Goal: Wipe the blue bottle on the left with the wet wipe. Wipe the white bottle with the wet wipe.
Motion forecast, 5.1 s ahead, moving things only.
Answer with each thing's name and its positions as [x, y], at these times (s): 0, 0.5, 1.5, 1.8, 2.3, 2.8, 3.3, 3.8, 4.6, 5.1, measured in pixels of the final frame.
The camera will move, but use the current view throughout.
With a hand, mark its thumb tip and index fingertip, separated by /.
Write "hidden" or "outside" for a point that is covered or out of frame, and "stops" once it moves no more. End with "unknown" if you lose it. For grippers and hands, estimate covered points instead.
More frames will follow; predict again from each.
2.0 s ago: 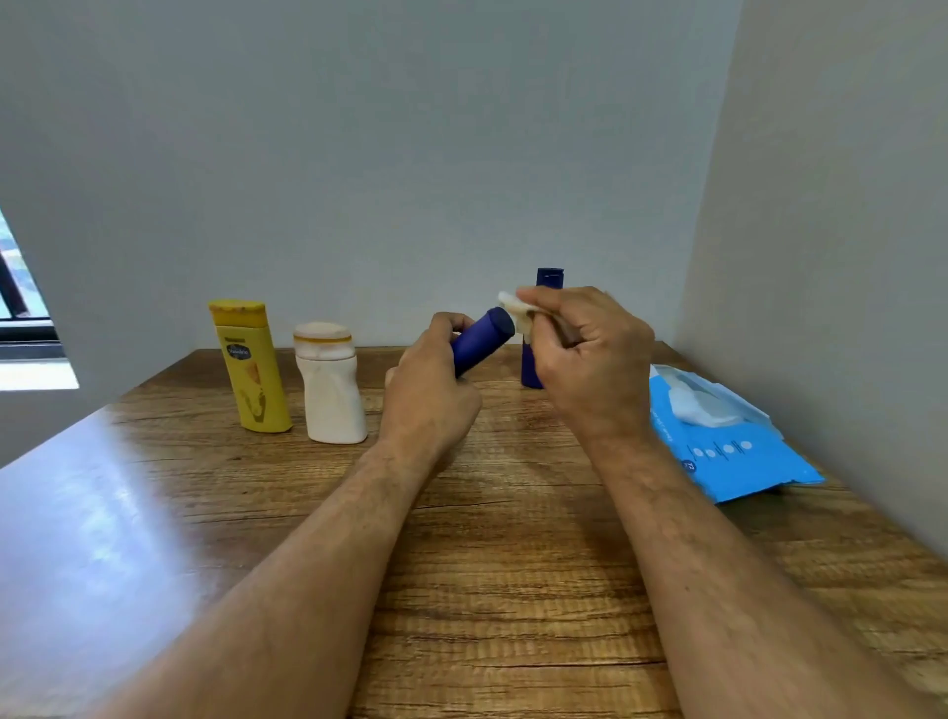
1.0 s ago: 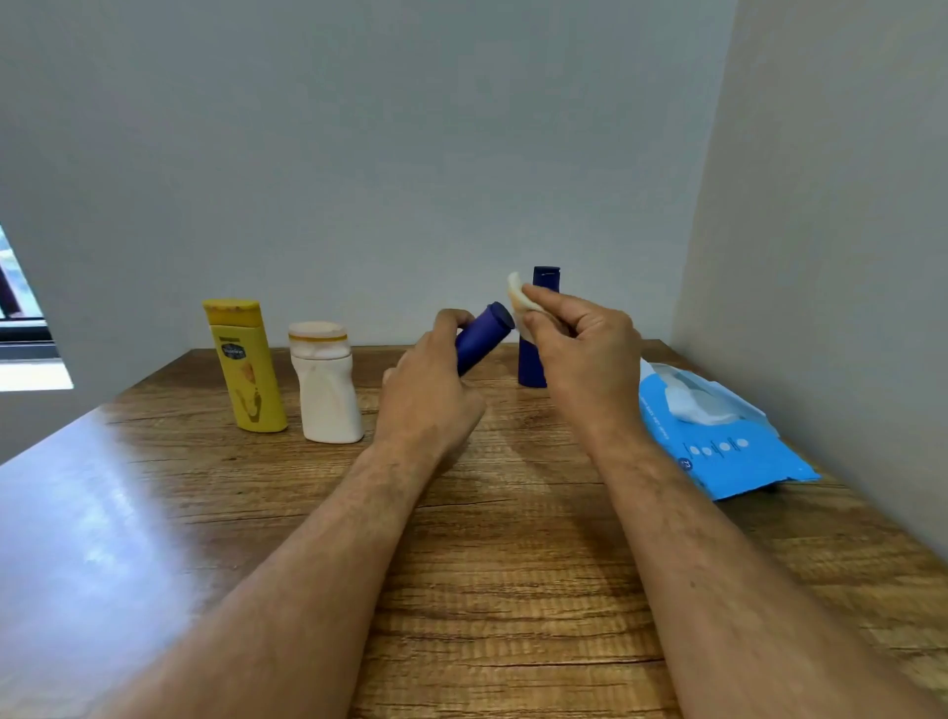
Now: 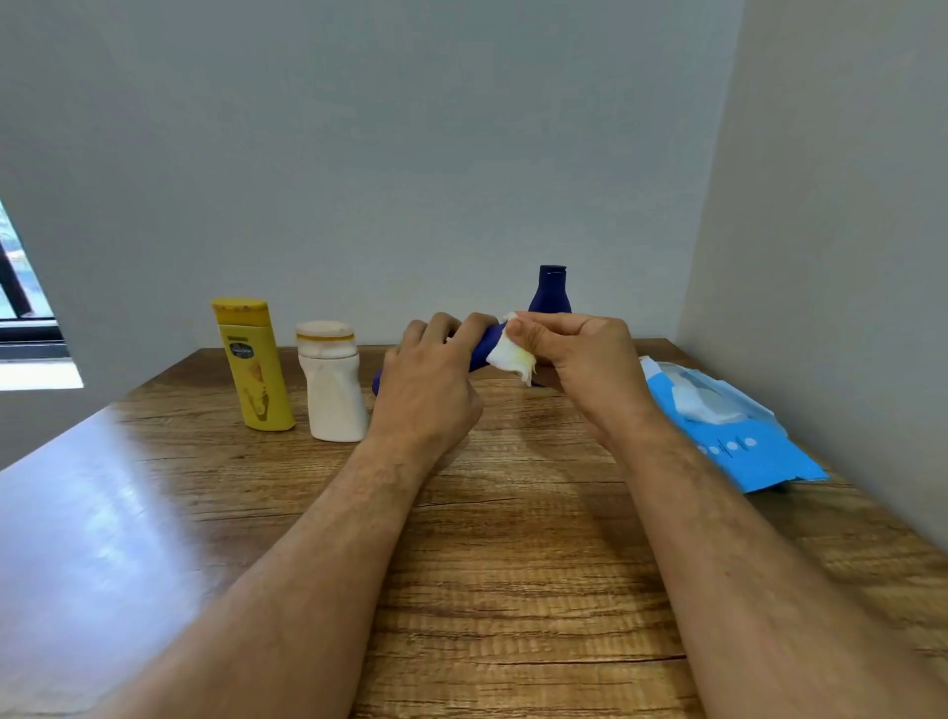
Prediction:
dark blue bottle: [477, 353] [476, 341] [486, 358] [478, 358] [473, 363] [473, 356] [451, 333] [479, 347] [494, 321] [502, 322]
stained white wet wipe: [512, 354] [527, 330] [510, 365] [496, 392] [513, 363] [520, 366] [509, 384] [518, 374] [522, 364] [517, 362]
left hand: [460, 375]/[487, 314] [476, 379]/[474, 313] [463, 309]/[507, 332] [449, 327]/[490, 345] [437, 331]/[473, 347] [445, 329]/[463, 336] [465, 362]/[400, 294] [500, 380]/[451, 355] [488, 363]/[457, 367] [479, 365]/[456, 363]
right hand: [511, 323]/[512, 319] [532, 308]/[538, 280] [503, 333]/[499, 321] [481, 363]/[476, 355] [512, 328]/[512, 321] [520, 377]/[509, 366] [520, 359]/[521, 358] [537, 346]/[539, 342] [544, 335]/[549, 332] [536, 334]/[543, 331]

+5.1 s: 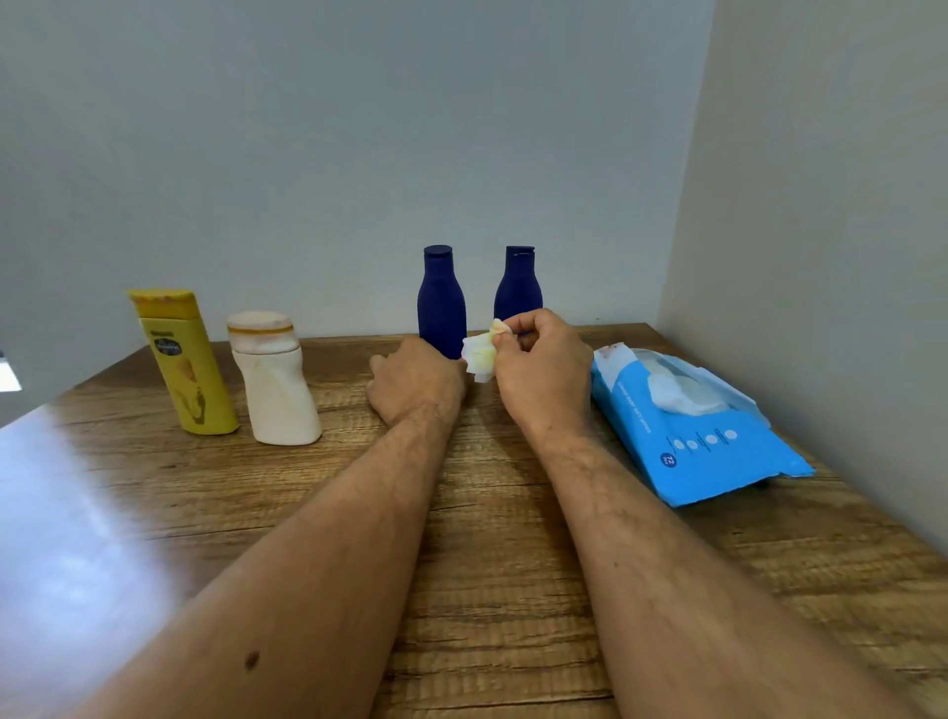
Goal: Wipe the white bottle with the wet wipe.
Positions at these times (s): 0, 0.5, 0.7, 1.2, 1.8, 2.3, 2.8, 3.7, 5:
dark blue bottle: [441, 308] [379, 300] stops
white bottle: [274, 379] [274, 379] [274, 379] [274, 379] [278, 375] [364, 340] [401, 373] [416, 368] [423, 373]
stained white wet wipe: [481, 353] [476, 356] [473, 361] [460, 370] [460, 372] [436, 377] [441, 370] [435, 371] [438, 356]
left hand: [443, 356]/[420, 355] [473, 378]/[405, 359] [460, 409]/[417, 372] [351, 348]/[291, 320] [334, 381]/[226, 363] [411, 346]/[358, 335] [394, 323]/[425, 344] [394, 339]/[430, 339] [404, 340]/[439, 335]
right hand: [500, 322]/[509, 318] [494, 326]/[504, 320] [488, 334]/[498, 326] [475, 336]/[485, 328] [475, 340]/[483, 330] [445, 339]/[451, 332] [449, 335]/[442, 323] [436, 336]/[439, 319] [441, 324]/[448, 302]

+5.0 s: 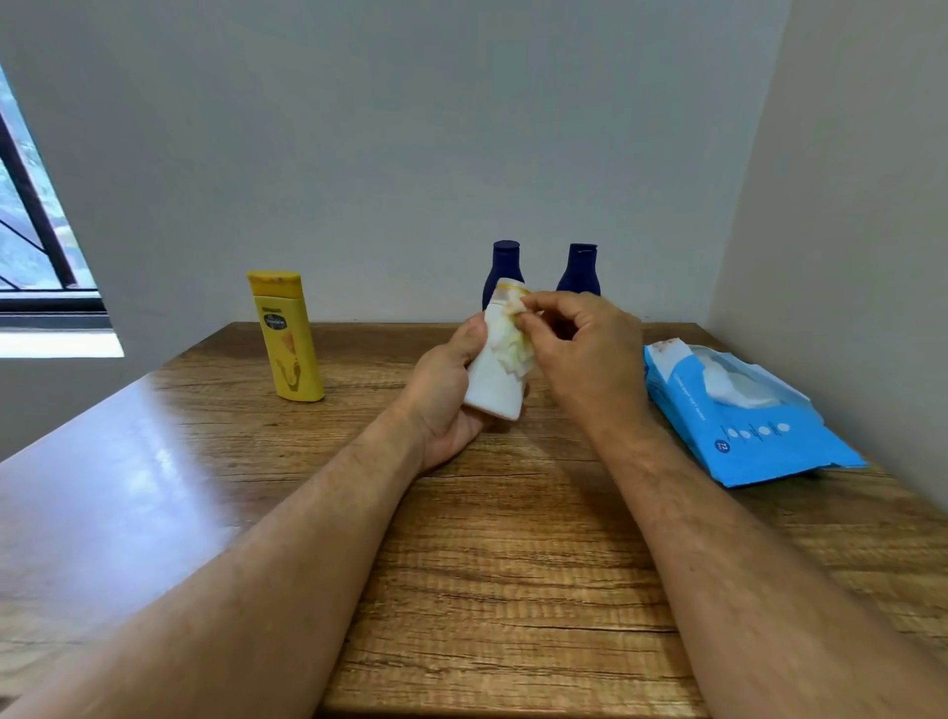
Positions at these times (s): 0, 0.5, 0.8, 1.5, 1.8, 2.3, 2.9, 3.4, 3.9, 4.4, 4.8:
white bottle: [495, 356] [494, 350] [475, 333] [468, 333] [486, 346] [489, 340] [486, 334] [475, 333] [486, 347] [494, 351] [483, 330]
stained white wet wipe: [512, 340] [511, 338] [479, 383] [485, 392] [497, 358] [501, 347] [499, 360] [503, 351] [515, 334] [527, 319] [511, 351]
left hand: [479, 325]/[509, 322] [475, 320]/[505, 316] [455, 313]/[493, 316] [457, 319]/[468, 282] [482, 329]/[487, 288] [476, 327]/[489, 286] [467, 320]/[495, 301] [458, 300]/[486, 317] [466, 311]/[484, 313] [478, 319]/[487, 308] [492, 331]/[471, 297]
right hand: [518, 311]/[523, 292] [519, 312]/[516, 295] [482, 364]/[470, 352] [477, 364]/[473, 354] [497, 337]/[489, 321] [504, 322]/[498, 302] [498, 336]/[495, 321] [502, 328]/[501, 312] [514, 313]/[515, 294] [531, 297]/[529, 283] [516, 319]/[512, 306]

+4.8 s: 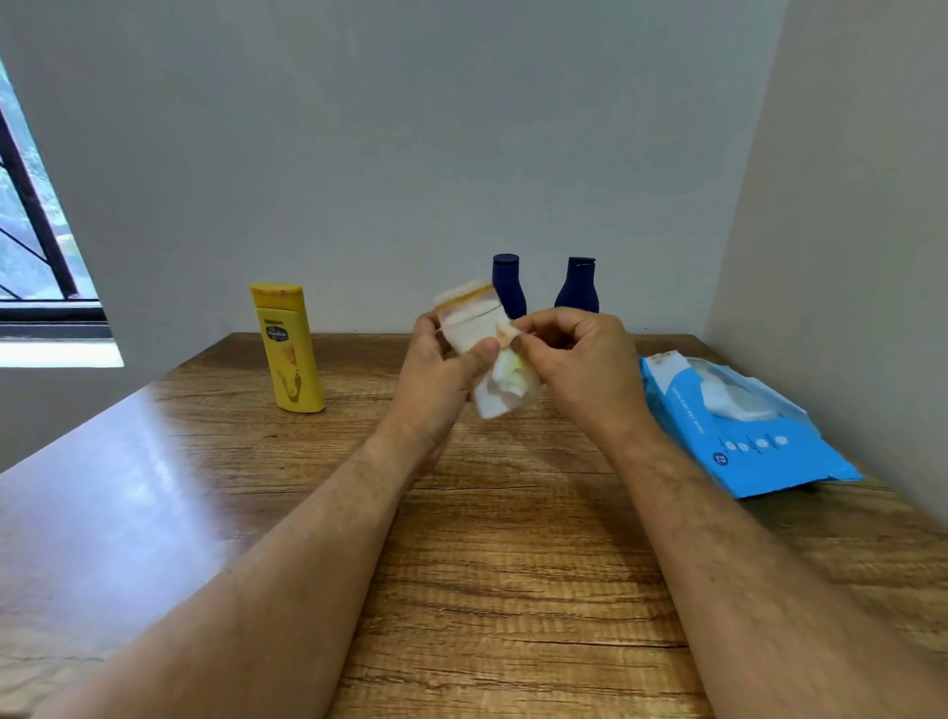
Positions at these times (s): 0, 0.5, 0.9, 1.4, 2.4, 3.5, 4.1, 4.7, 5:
white bottle: [483, 342] [499, 379] [507, 363] [509, 364] [481, 348] [490, 366] [490, 360] [452, 352] [481, 367]
stained white wet wipe: [511, 363] [487, 333] [520, 335] [528, 337] [512, 342] [526, 332] [546, 320] [503, 395] [498, 366]
left hand: [493, 343]/[471, 309] [522, 367]/[502, 320] [531, 366]/[506, 325] [537, 368]/[512, 319] [506, 362]/[496, 312] [479, 348]/[504, 345] [475, 347]/[512, 343] [445, 335]/[466, 328] [475, 349]/[501, 342]
right hand: [516, 331]/[512, 319] [493, 338]/[490, 317] [524, 323]/[520, 306] [534, 318]/[528, 305] [514, 319]/[513, 309] [535, 312]/[528, 300] [560, 294]/[558, 292] [484, 371]/[474, 360] [498, 349]/[488, 330]

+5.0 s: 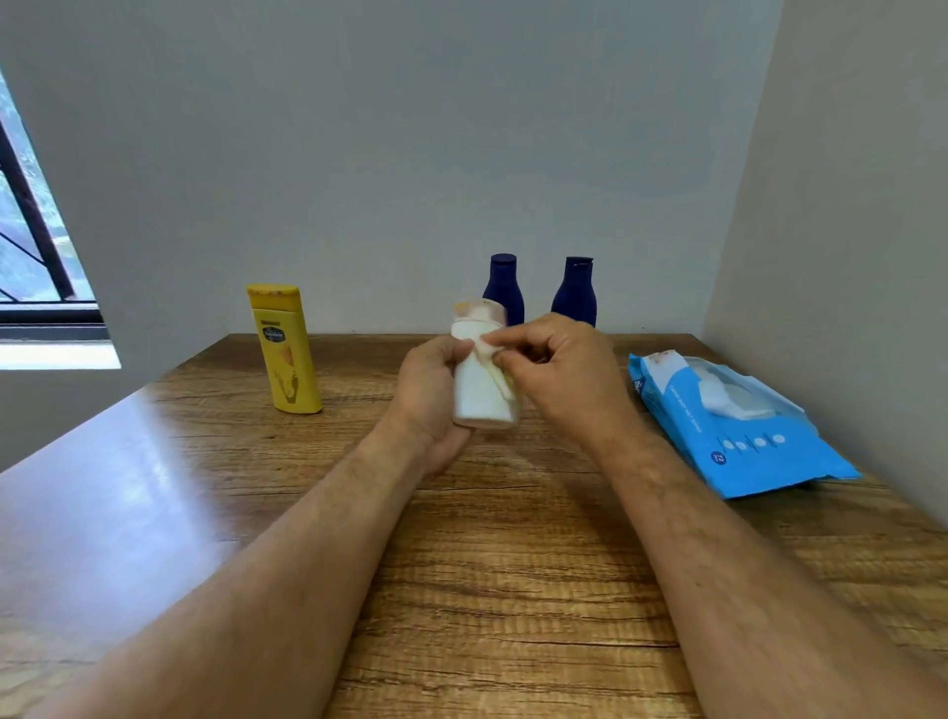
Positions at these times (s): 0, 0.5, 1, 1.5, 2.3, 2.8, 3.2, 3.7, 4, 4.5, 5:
white bottle: [478, 368] [487, 380] [437, 346] [439, 353] [438, 353] [433, 354] [429, 350] [430, 346] [426, 337] [426, 341] [451, 348]
stained white wet wipe: [495, 366] [499, 365] [504, 387] [474, 390] [477, 363] [505, 342] [461, 352] [468, 354] [469, 345] [462, 359] [485, 336]
left hand: [472, 349]/[499, 342] [479, 353]/[508, 348] [421, 320]/[438, 328] [426, 339]/[394, 337] [428, 342]/[403, 349] [409, 341]/[401, 347] [418, 341]/[386, 346] [412, 336]/[388, 341] [412, 338]/[398, 334] [412, 341]/[401, 337] [462, 319]/[474, 330]
right hand: [496, 349]/[485, 330] [496, 349]/[488, 330] [491, 361]/[480, 349] [464, 365]/[456, 350] [480, 345]/[473, 334] [508, 327]/[511, 306] [468, 360]/[464, 334] [461, 358]/[467, 338] [461, 347]/[464, 327] [453, 363]/[454, 344] [478, 346]/[477, 336]

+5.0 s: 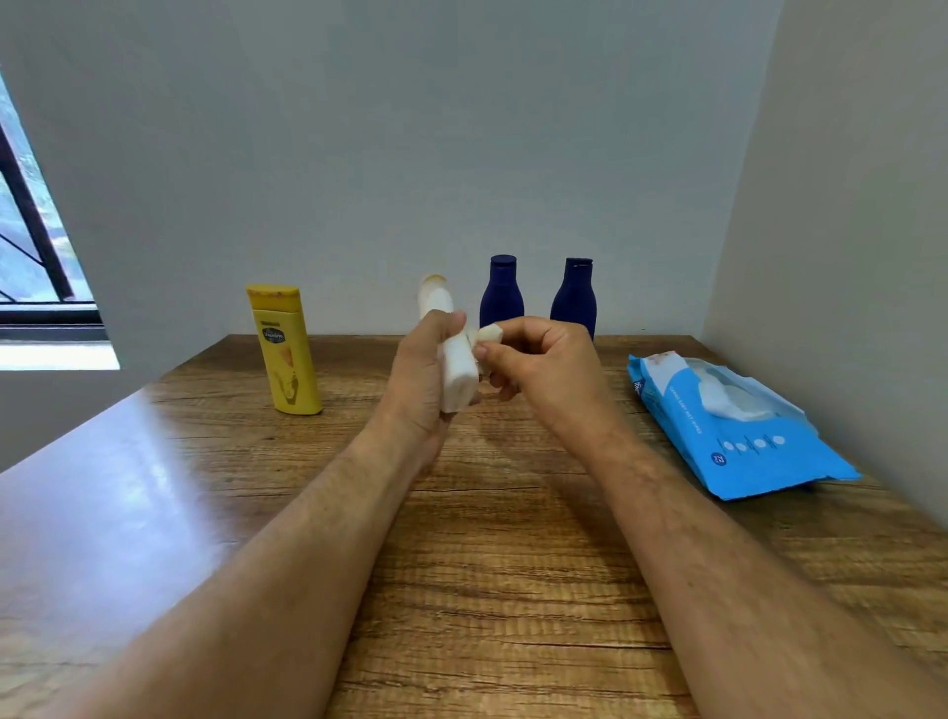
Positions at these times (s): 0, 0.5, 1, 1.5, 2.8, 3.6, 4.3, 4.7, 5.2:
white bottle: [452, 348] [468, 330] [457, 332] [449, 340] [458, 345] [472, 350] [477, 360] [482, 360] [476, 354]
stained white wet wipe: [486, 336] [506, 324] [493, 345] [474, 350] [469, 357] [505, 321] [519, 315] [528, 311] [533, 325]
left hand: [462, 320]/[475, 331] [476, 370]/[487, 308] [461, 374]/[469, 308] [459, 369]/[458, 314] [475, 364]/[475, 322] [481, 382]/[464, 301] [529, 380]/[479, 305] [530, 369]/[487, 308] [513, 360]/[454, 285]
right hand: [478, 346]/[478, 336] [498, 322]/[501, 315] [487, 344]/[486, 338] [472, 352]/[468, 335] [467, 354]/[468, 343] [505, 318]/[507, 306] [520, 308]/[524, 303] [527, 307]/[529, 300] [523, 320]/[527, 317]

